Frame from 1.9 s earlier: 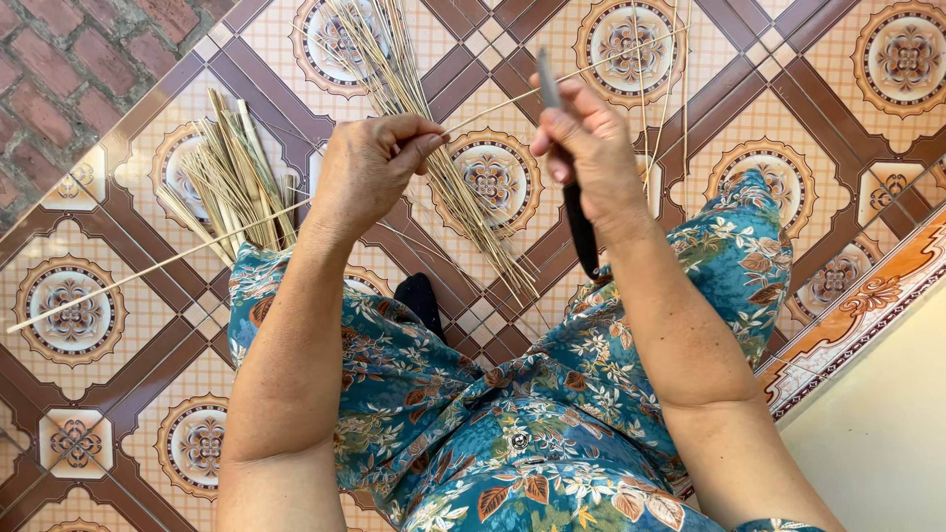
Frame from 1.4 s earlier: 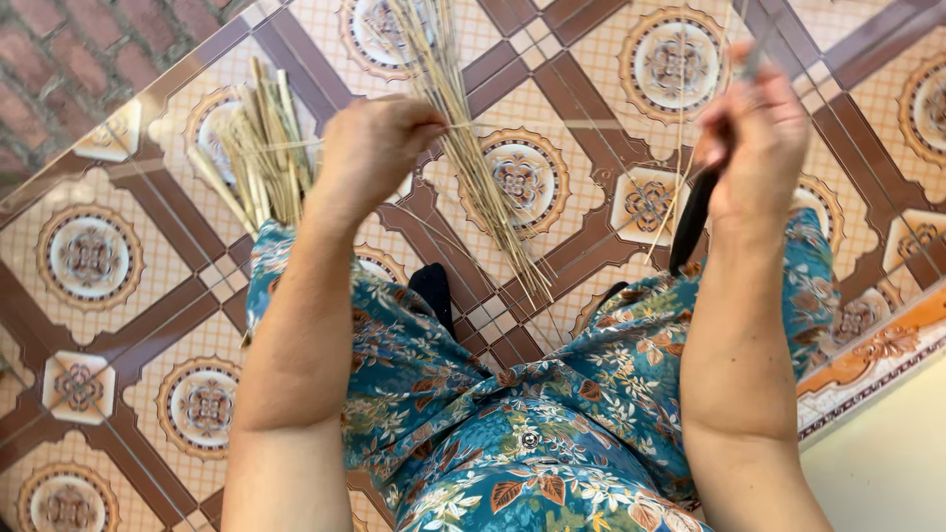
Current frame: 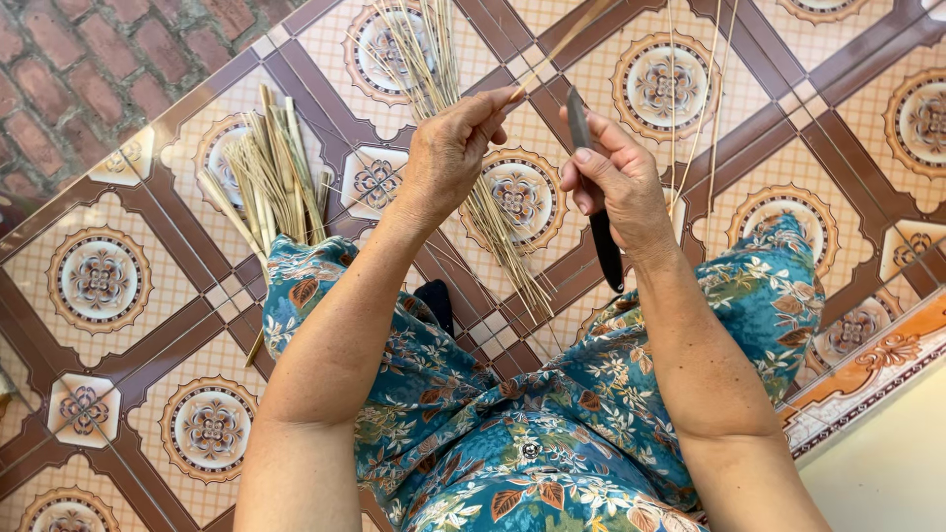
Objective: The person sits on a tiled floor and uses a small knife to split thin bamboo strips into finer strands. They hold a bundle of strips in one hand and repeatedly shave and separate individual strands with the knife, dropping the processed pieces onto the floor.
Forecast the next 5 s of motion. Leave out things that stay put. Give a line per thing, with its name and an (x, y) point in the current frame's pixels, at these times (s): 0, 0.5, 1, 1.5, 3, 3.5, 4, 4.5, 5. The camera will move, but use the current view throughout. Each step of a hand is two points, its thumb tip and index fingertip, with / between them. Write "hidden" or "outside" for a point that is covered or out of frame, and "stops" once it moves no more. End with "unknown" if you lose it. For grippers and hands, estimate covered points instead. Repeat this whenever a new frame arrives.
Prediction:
small black-handled knife: (593, 195) (623, 181) (563, 207) (580, 202) (566, 212) (656, 179) (584, 202) (624, 188) (639, 185)
thin bamboo strip: (550, 56) (516, 147) (476, 174) (478, 176) (435, 184) (398, 188) (369, 203) (363, 197) (363, 193)
left hand: (500, 117)/(515, 87) (493, 157)/(515, 141) (527, 157)/(537, 147) (520, 163)/(533, 159) (504, 164)/(514, 156) (472, 163)/(483, 156) (487, 164)/(496, 153) (484, 166)/(489, 156) (483, 165)/(488, 157)
right hand: (580, 151)/(567, 116) (615, 130)/(619, 101) (544, 166)/(540, 131) (564, 161)/(554, 134) (545, 170)/(535, 147) (665, 115)/(652, 93) (569, 158)/(563, 124) (612, 140)/(605, 112) (629, 130)/(615, 106)

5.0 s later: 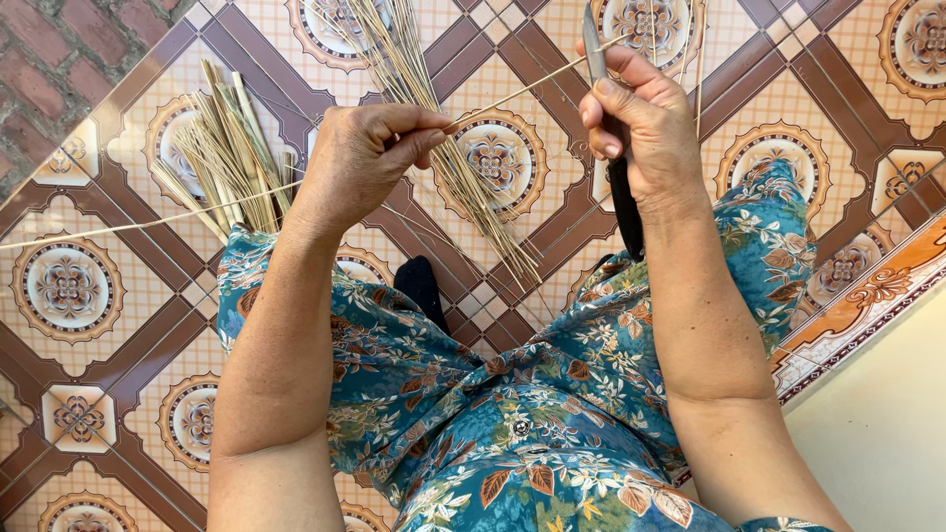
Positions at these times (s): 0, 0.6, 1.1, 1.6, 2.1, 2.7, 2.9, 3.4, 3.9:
small black-handled knife: (615, 140) (632, 133) (593, 145) (599, 148) (584, 145) (684, 118) (628, 136) (593, 141) (534, 149)
thin bamboo strip: (318, 177) (311, 179) (305, 196) (274, 203) (293, 201) (270, 199) (271, 201) (285, 195) (471, 135)
left hand: (444, 135)/(449, 125) (432, 139)/(437, 130) (461, 130)/(472, 127) (420, 119)/(426, 111) (449, 125)/(458, 117) (427, 120)/(440, 113) (416, 116)/(424, 110) (445, 118)/(450, 107) (470, 140)/(466, 138)
right hand: (599, 80)/(583, 54) (625, 66)/(608, 40) (576, 94)/(572, 50) (603, 74)/(603, 15) (567, 96)/(562, 47) (683, 43)/outside (626, 78)/(629, 10) (586, 81)/(581, 44) (498, 146)/(504, 120)

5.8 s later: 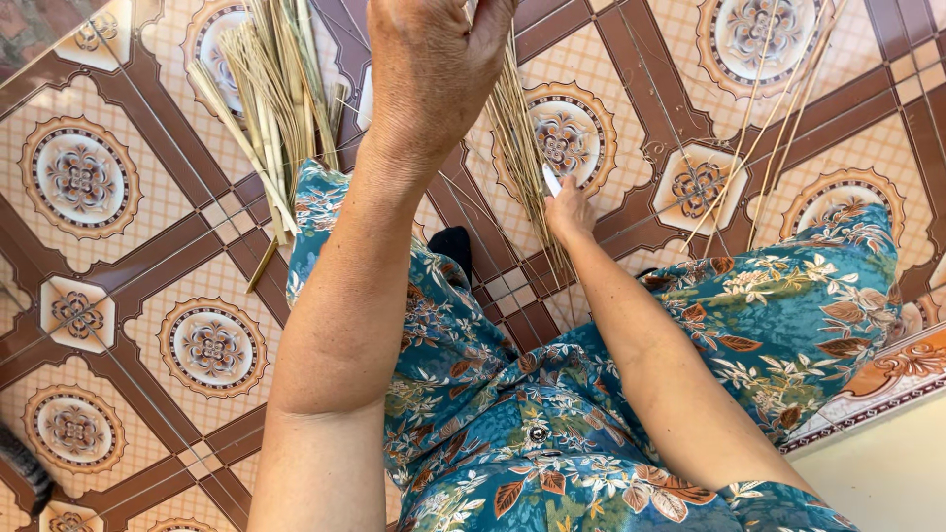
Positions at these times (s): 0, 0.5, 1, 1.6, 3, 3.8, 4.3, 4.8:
small black-handled knife: (563, 199) (558, 200) (580, 219) (577, 265) (693, 197) (838, 145) (661, 194) (805, 149)
thin bamboo strip: hidden hidden (550, 173) (535, 200) (671, 129) (538, 112) (571, 141) (530, 138)
right hand: (539, 190)/(561, 172) (532, 186)/(549, 182) (533, 167)/(533, 164) (544, 210)/(539, 201) (691, 153)/(692, 112) (895, 87)/(889, 63) (654, 163)/(664, 100) (848, 100)/(840, 68)

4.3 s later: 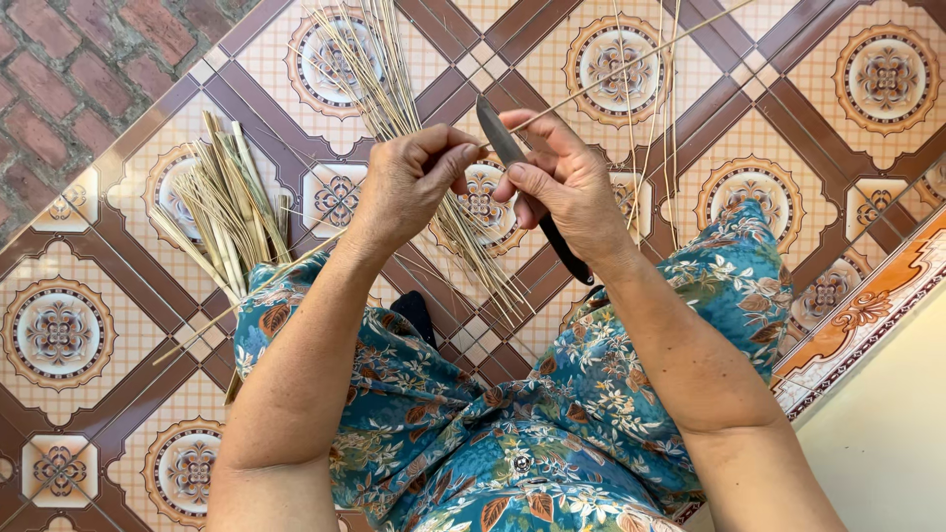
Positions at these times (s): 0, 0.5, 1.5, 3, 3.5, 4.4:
small black-handled knife: (534, 192) (634, 132) (582, 167) (698, 138) (565, 182) (667, 129)
thin bamboo strip: (451, 170) (422, 178) (399, 200) (382, 177) (330, 219) (328, 210)
left hand: (472, 149)/(479, 152) (439, 167)/(451, 182) (458, 166)/(471, 164) (401, 168)/(413, 168) (421, 168)/(434, 175) (399, 178)/(414, 182)
right hand: (516, 169)/(510, 122) (642, 89)/(630, 70) (574, 130)/(565, 99) (724, 61)/(727, 34) (550, 147)/(543, 104) (692, 72)/(683, 46)

